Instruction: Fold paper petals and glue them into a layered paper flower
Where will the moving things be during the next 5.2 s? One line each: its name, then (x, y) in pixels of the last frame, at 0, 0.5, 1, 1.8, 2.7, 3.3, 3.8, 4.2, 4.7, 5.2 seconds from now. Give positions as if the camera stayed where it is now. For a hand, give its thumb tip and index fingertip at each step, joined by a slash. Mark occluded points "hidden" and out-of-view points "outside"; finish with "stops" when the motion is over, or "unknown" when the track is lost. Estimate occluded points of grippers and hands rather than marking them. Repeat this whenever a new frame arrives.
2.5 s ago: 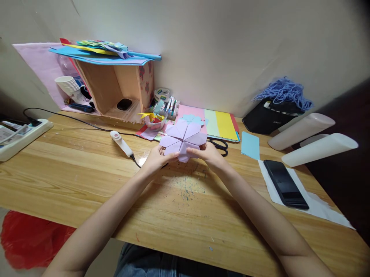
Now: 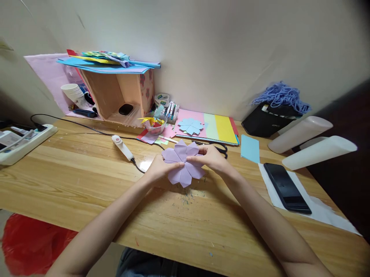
purple paper flower: (184, 162) (98, 177) (98, 181) (109, 180) (102, 182) (112, 182) (120, 180) stops
white hot glue gun: (123, 148) (123, 148) (122, 150) (148, 149) (137, 153) (149, 149) (149, 154) (143, 160) (138, 159) (138, 159)
left hand: (184, 165)/(182, 157) (90, 187)/(97, 178) (93, 200)/(103, 181) (105, 179)/(100, 171) (105, 185)/(90, 176) (105, 196)/(112, 176) (119, 173)/(118, 177) (116, 173)/(118, 175) stops
right hand: (188, 159)/(186, 157) (174, 166)/(169, 165) (120, 159)/(123, 148) (145, 160)/(150, 163) (136, 162)/(140, 170) (147, 158)/(151, 166) (147, 163)/(151, 170) (141, 170)/(148, 178) (137, 166)/(141, 171) (136, 167)/(143, 173)

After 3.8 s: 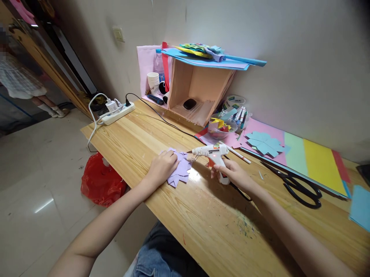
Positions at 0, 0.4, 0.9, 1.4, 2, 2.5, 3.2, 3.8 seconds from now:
white hot glue gun: (214, 155) (208, 159) (202, 155) (202, 156) (203, 155) (202, 154) (208, 155) (208, 158)
right hand: (213, 165)/(212, 172) (208, 169)/(210, 180) (203, 164)/(203, 170) (202, 164)/(206, 173) (203, 164)/(205, 171) (204, 163)/(206, 170) (208, 161)/(209, 175) (207, 164)/(204, 174)

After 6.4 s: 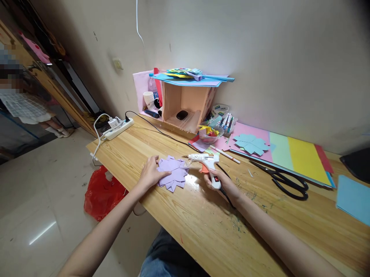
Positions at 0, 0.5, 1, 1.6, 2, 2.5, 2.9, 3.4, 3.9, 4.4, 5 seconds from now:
purple paper flower: (172, 172) (164, 163) (177, 174) (180, 175) (179, 176) (179, 176) (178, 176) (179, 175) (180, 177) (180, 169) (184, 175)
white hot glue gun: (211, 158) (216, 149) (223, 149) (205, 167) (196, 167) (193, 166) (196, 167) (206, 167) (216, 166) (217, 164) (211, 167)
left hand: (169, 172)/(159, 158) (162, 161)/(159, 158) (178, 185)/(178, 167) (176, 173)/(173, 177) (172, 168)/(172, 171) (172, 168)/(172, 171) (174, 172)/(174, 173) (173, 175)/(178, 175) (176, 172)/(175, 160) (172, 166)/(165, 172) (179, 173)/(177, 175)

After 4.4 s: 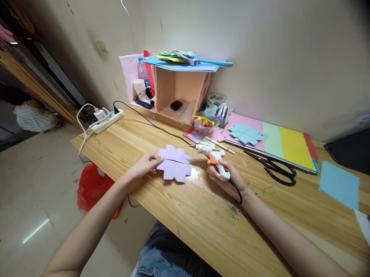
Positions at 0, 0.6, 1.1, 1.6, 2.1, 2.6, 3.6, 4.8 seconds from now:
white hot glue gun: (213, 155) (207, 159) (194, 160) (193, 159) (200, 160) (215, 155) (207, 160) (201, 159)
left hand: (166, 159)/(159, 166) (174, 166)/(171, 168) (169, 162)/(169, 165) (169, 162)/(170, 165) (171, 167)/(173, 166) (172, 161)/(174, 150) (175, 163)/(175, 166) (176, 165)/(178, 162)
right hand: (217, 159)/(211, 165) (207, 166)/(207, 180) (192, 167)/(194, 176) (192, 166)/(198, 176) (200, 168)/(199, 176) (214, 160)/(217, 178) (205, 168)/(208, 179) (200, 167)/(202, 174)

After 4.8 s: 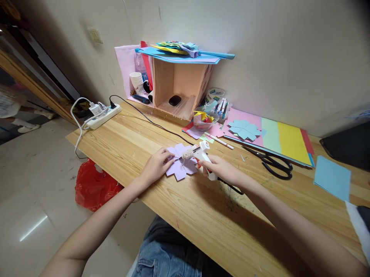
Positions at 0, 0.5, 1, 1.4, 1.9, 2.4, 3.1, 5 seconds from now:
purple paper flower: (180, 162) (181, 161) (193, 164) (195, 166) (194, 164) (194, 164) (196, 164) (200, 152)
white hot glue gun: (200, 154) (219, 151) (222, 150) (226, 152) (223, 156) (208, 153) (217, 156) (149, 134)
left hand: (175, 160)/(177, 157) (175, 160)/(177, 159) (178, 164)/(178, 166) (189, 163)/(189, 161) (186, 159)/(185, 162) (185, 156)/(184, 159) (186, 161)/(190, 160) (193, 144)/(192, 143)
right hand: (199, 162)/(201, 169) (220, 156)/(211, 164) (223, 154)/(224, 171) (226, 157)/(232, 173) (225, 165)/(225, 173) (208, 161)/(216, 173) (218, 165)/(222, 175) (228, 146)/(213, 149)

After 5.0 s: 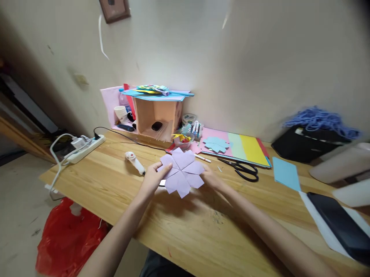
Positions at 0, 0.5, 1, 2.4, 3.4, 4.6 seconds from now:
purple paper flower: (182, 171) (226, 189) (224, 190) (223, 189) (224, 189) (229, 187)
left hand: (173, 164)/(174, 163) (227, 183)/(215, 165) (219, 178)/(213, 166) (205, 164)/(205, 164) (224, 181)/(222, 178) (230, 189)/(228, 184)
right hand: (201, 162)/(192, 166) (238, 190)/(232, 184) (236, 192)/(230, 186) stops

